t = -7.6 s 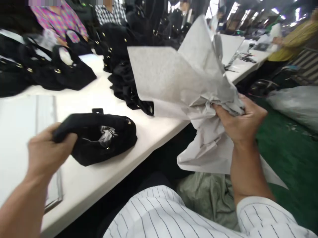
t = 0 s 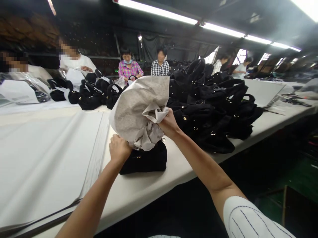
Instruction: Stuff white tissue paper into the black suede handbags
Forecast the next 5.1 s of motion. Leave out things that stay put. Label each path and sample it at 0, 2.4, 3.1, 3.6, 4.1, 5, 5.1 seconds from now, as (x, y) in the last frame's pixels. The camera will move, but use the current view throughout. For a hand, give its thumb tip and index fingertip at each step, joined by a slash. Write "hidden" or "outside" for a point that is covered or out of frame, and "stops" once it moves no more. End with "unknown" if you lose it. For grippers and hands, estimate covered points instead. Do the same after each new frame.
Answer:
black suede handbag: (144, 157) (129, 158) (136, 164) (139, 171) (138, 171) (134, 174) (135, 175)
left hand: (132, 142)/(125, 137) (118, 163)/(116, 161) (112, 155)/(110, 159) (129, 182)/(128, 181) (110, 173)/(106, 167) (117, 179)/(120, 170) (112, 185)/(115, 176)
right hand: (148, 117)/(153, 116) (79, 186)/(84, 182) (128, 168)/(121, 173) (132, 180)/(131, 187) (128, 175)/(126, 179) unknown

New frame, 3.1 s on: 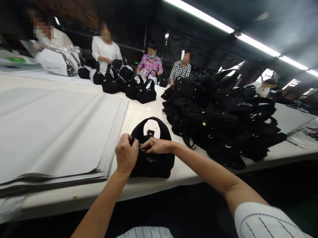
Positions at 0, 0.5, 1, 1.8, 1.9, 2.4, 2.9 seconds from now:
black suede handbag: (152, 153) (152, 160) (152, 161) (149, 160) (148, 162) (151, 156) (152, 150)
left hand: (134, 138)/(133, 141) (151, 166)/(151, 165) (136, 154)/(133, 147) (140, 161)/(144, 153) (134, 164)/(138, 157) (138, 145)/(139, 144) (145, 138)/(145, 137)
right hand: (146, 154)/(140, 157) (148, 165)/(147, 171) (147, 160)/(145, 163) unknown

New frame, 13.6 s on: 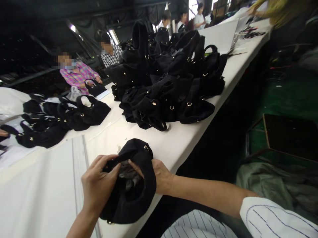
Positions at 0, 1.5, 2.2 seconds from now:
black suede handbag: (128, 184) (139, 162) (139, 162)
crumpled white tissue paper: (128, 175) (138, 155) (138, 155)
right hand: (137, 177)/(129, 162) outside/(51, 229) (41, 227)/(45, 222)

